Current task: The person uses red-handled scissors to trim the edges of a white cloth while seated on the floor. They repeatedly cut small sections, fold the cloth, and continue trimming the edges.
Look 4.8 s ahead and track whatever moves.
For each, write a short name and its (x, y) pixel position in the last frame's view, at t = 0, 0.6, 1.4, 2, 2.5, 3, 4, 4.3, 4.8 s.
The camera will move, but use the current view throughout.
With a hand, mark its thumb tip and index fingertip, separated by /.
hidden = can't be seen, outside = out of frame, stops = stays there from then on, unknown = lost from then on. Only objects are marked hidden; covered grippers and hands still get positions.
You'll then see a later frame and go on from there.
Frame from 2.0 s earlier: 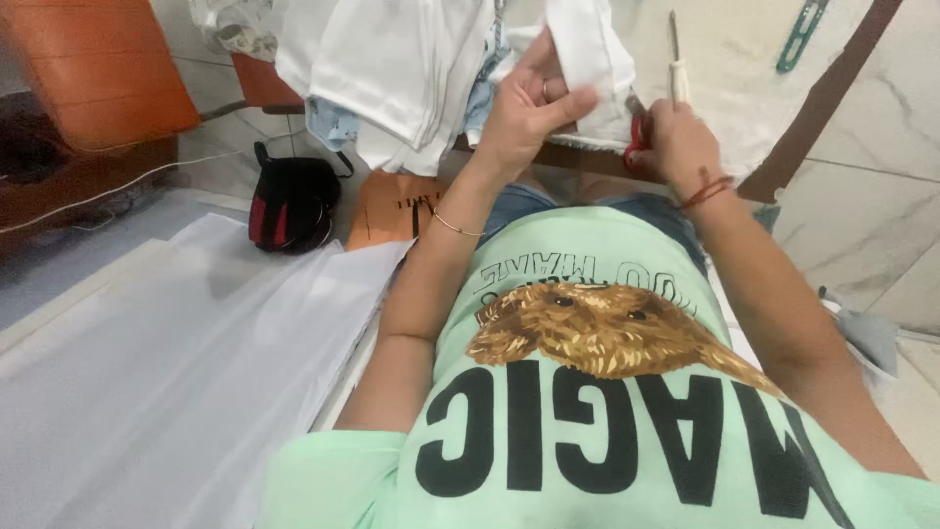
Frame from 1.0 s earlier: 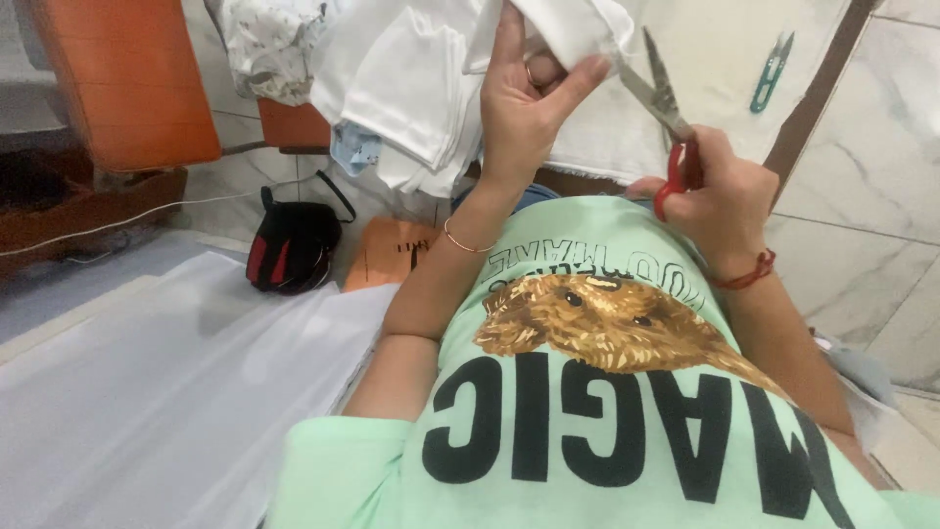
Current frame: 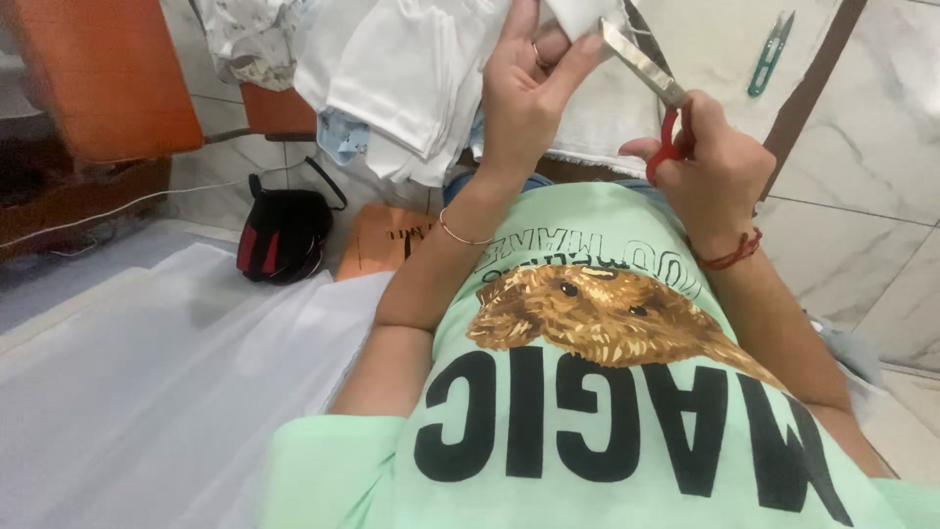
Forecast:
red-handled scissors: (674, 100) (676, 100) (679, 98) (672, 92) (674, 89) (679, 77) (679, 72) (685, 77) (677, 67)
small white cloth piece: (583, 18) (596, 25) (602, 17) (612, 25) (613, 23) (619, 31) (619, 14) outside (616, 13)
left hand: (600, 40)/outside (607, 48)/outside (617, 50)/outside (633, 69)/outside (625, 64)/(604, 3) (643, 87)/outside (643, 78)/outside (633, 50)/outside (643, 64)/outside
right hand: (615, 151)/(679, 119) (629, 139)/(683, 130) (626, 142)/(689, 131) (616, 147)/(675, 110) (619, 146)/(685, 138) (613, 138)/(690, 115) (623, 120)/(691, 119) (627, 137)/(693, 117) (618, 126)/(688, 101)

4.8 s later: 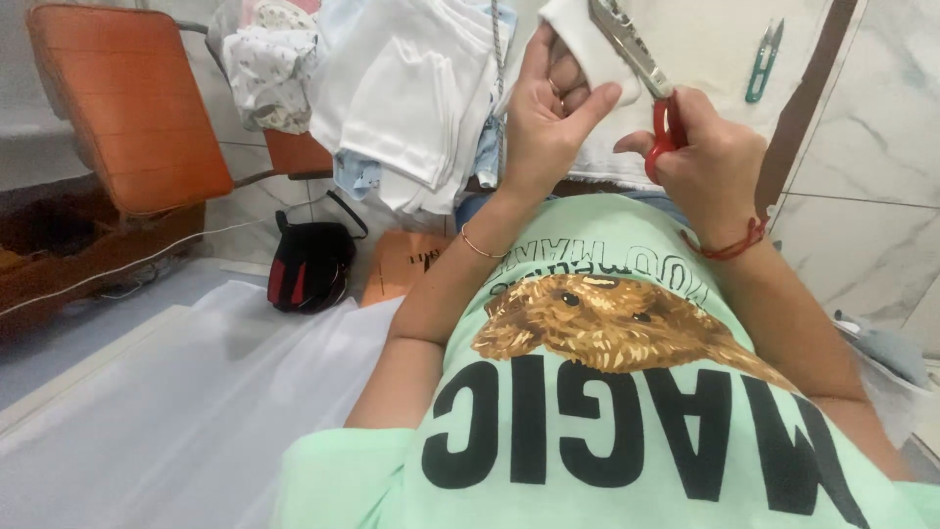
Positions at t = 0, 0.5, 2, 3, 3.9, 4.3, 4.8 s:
red-handled scissors: (658, 85) (664, 92) (771, 68) (647, 176) (645, 177) (637, 164) (636, 152)
small white cloth piece: (590, 44) (582, 41) (648, 121) (590, 97) stops
left hand: (620, 87)/(571, 11) (602, 73)/(577, 18) (625, 174)/(622, 178) (606, 136)/(610, 128) (603, 126)/(594, 108) (605, 132)/(599, 114) (608, 121)/(594, 95)
right hand: (609, 143)/(673, 115) (614, 148)/(682, 133) (703, 61)/(757, 61) (627, 215)/(665, 189) (624, 210)/(664, 200) (615, 202)/(655, 188) (608, 192)/(652, 174)

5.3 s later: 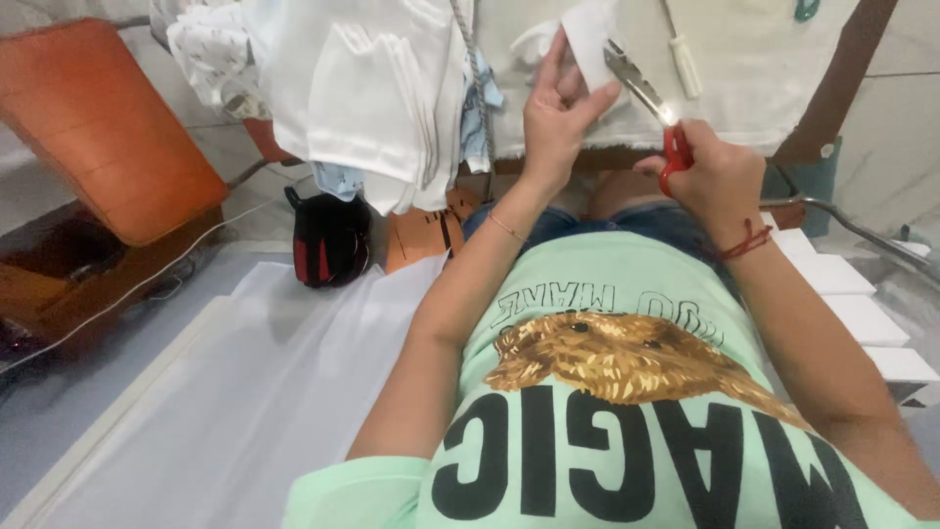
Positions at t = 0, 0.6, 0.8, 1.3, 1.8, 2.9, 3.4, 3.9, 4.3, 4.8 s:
red-handled scissors: (661, 112) (664, 110) (675, 95) (682, 89) (680, 77) (677, 70) (675, 47) (723, 74) (762, 96) (733, 156)
small white cloth piece: (585, 40) (598, 26) (604, 22) (606, 21) (609, 21) (603, 14) (603, 17) (600, 28) (603, 95) (527, 129)
left hand: (616, 91)/(562, 30) (614, 74)/(600, 43) (630, 75)/(614, 40) (625, 62)/(606, 32) (639, 69)/(602, 17) (636, 65)/(596, 11) (636, 61)/(597, 7) (625, 77)/(585, 24) (544, 90)/(567, 66) (451, 131)/(480, 106)
right hand: (631, 164)/(686, 148) (626, 171)/(679, 146) (629, 160)/(687, 137) (641, 157)/(690, 135) (624, 148)/(683, 131) (630, 146)/(686, 122) (620, 129)/(681, 99) (654, 131)/(698, 119) (719, 140)/(746, 129) (635, 14)/outside

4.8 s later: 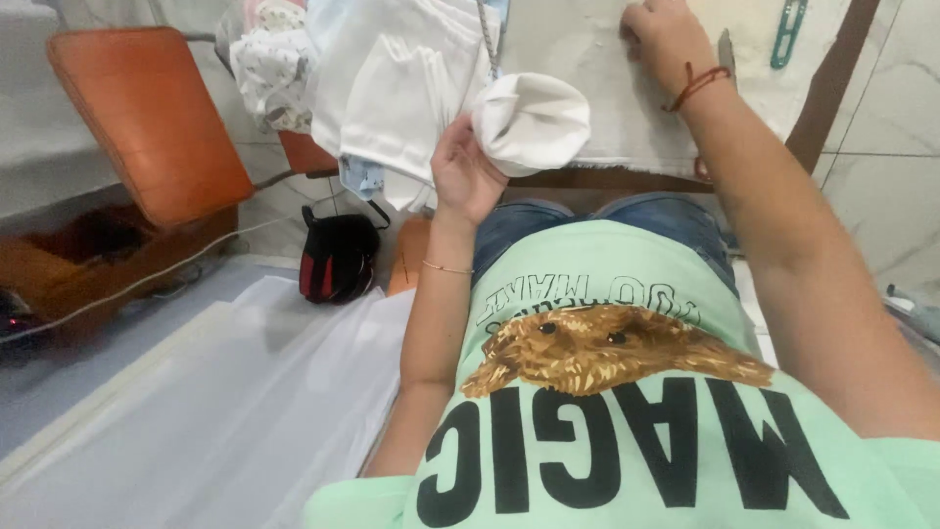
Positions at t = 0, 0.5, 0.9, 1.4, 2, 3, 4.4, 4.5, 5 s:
small white cloth piece: (532, 123) (536, 130) (526, 134) (535, 131) (642, 118) (669, 114) (662, 87) (648, 81) (641, 57)
green thread snips: (789, 31) (789, 31) (789, 31) (789, 31) (789, 31) (789, 31) (792, 18) (793, 18) (753, 48)
left hand: (467, 118)/(493, 101) (463, 120)/(499, 101) (456, 132)/(489, 107) (467, 140)/(505, 110) (642, 146)/(626, 76) (619, 122)/(613, 108) (617, 88)/(645, 109) (611, 82)/(633, 62) (626, 66)/(633, 41)
right hand: (632, 55)/(631, 38) (870, 44)/(899, 19) (614, 45)/(606, 47) (610, 16)/(617, 25) (651, 129)/(657, 90) (715, 133)/(684, 92) (753, 20)/(777, 14) (768, 28)/(823, 4) (780, 41)/(758, 44)

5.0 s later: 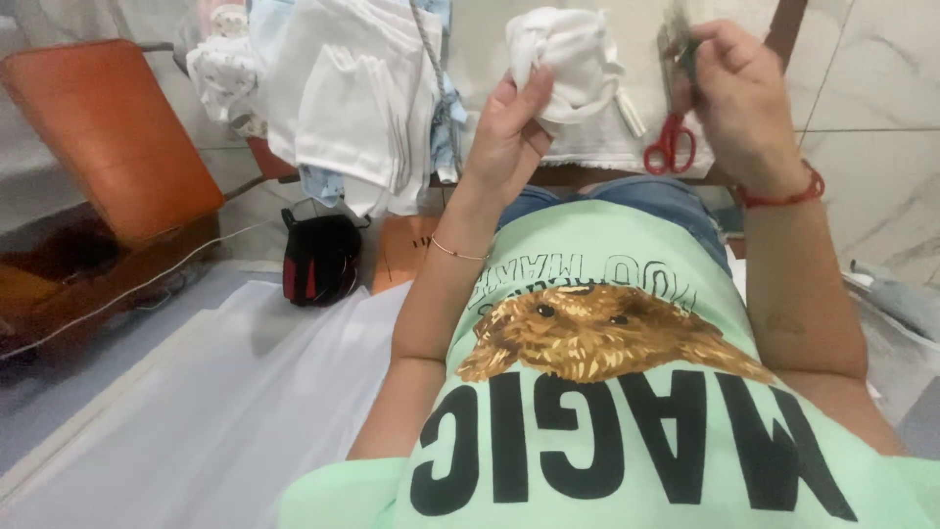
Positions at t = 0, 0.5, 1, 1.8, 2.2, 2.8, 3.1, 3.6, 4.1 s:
small white cloth piece: (562, 65) (582, 68) (583, 81) (590, 90) (595, 94) (582, 71) (586, 79) (596, 82) (602, 81)
green thread snips: (680, 47) (655, 102) (660, 98) (710, 63) (709, 115) (685, 142) (664, 105) (681, 78) (870, 53)
left hand: (546, 75)/(556, 48) (572, 100)/(580, 56) (577, 106)/(584, 76) (582, 106)/(587, 86) (543, 76)/(569, 61) (525, 62)/(562, 43) (534, 62)/(577, 46) (543, 71)/(584, 52) (555, 70)/(589, 55)
right hand: (696, 44)/(677, 47) (682, 86)/(640, 133) (680, 85)/(663, 136) (668, 83)/(647, 59) (635, 140)/(651, 110) (702, 131)/(655, 156) (684, 98)/(639, 135) (706, 68)/(660, 117) (907, 55)/(835, 67)

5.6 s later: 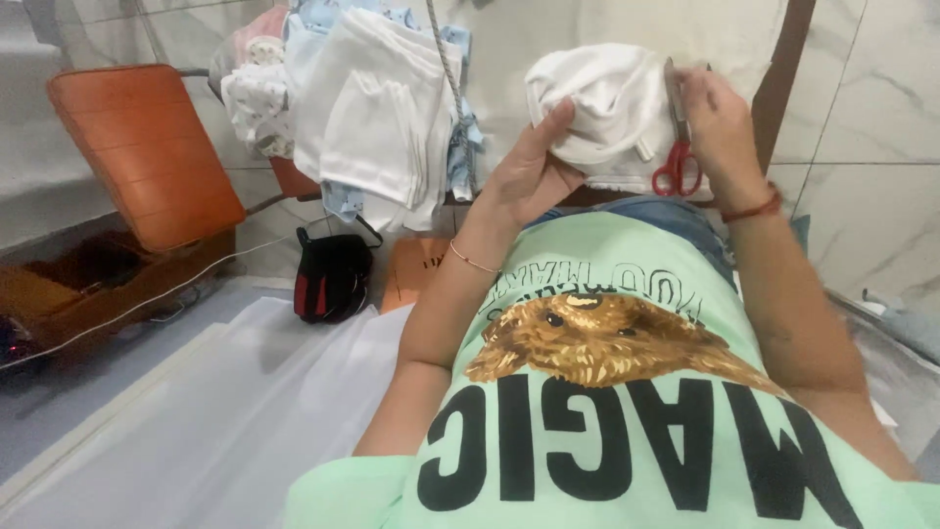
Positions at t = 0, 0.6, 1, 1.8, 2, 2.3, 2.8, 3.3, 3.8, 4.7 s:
small white cloth piece: (596, 100) (640, 138) (605, 120) (621, 112) (639, 102) (685, 16) outside hidden hidden hidden
small white cloth piece: (367, 135) (367, 135) (367, 135) (367, 135) (367, 135) (367, 135) (367, 135) (367, 135) (362, 152) (408, 153)
left hand: (569, 104)/(601, 94) (559, 134)/(600, 128) (594, 147)/(578, 106) (612, 125)/(580, 105) (603, 98)/(604, 91) (605, 11)/outside outside (415, 181)/(392, 154) (417, 194)/(401, 190) (411, 183)/(408, 183)
right hand: (689, 72)/(668, 78) (699, 156)/(610, 90) (614, 126)/(647, 107) (669, 122)/(661, 92) (690, 118)/(674, 103) (774, 23)/(776, 14) outside (617, 124)/(611, 122) (558, 160)/(557, 159) (670, 210)/(682, 187)

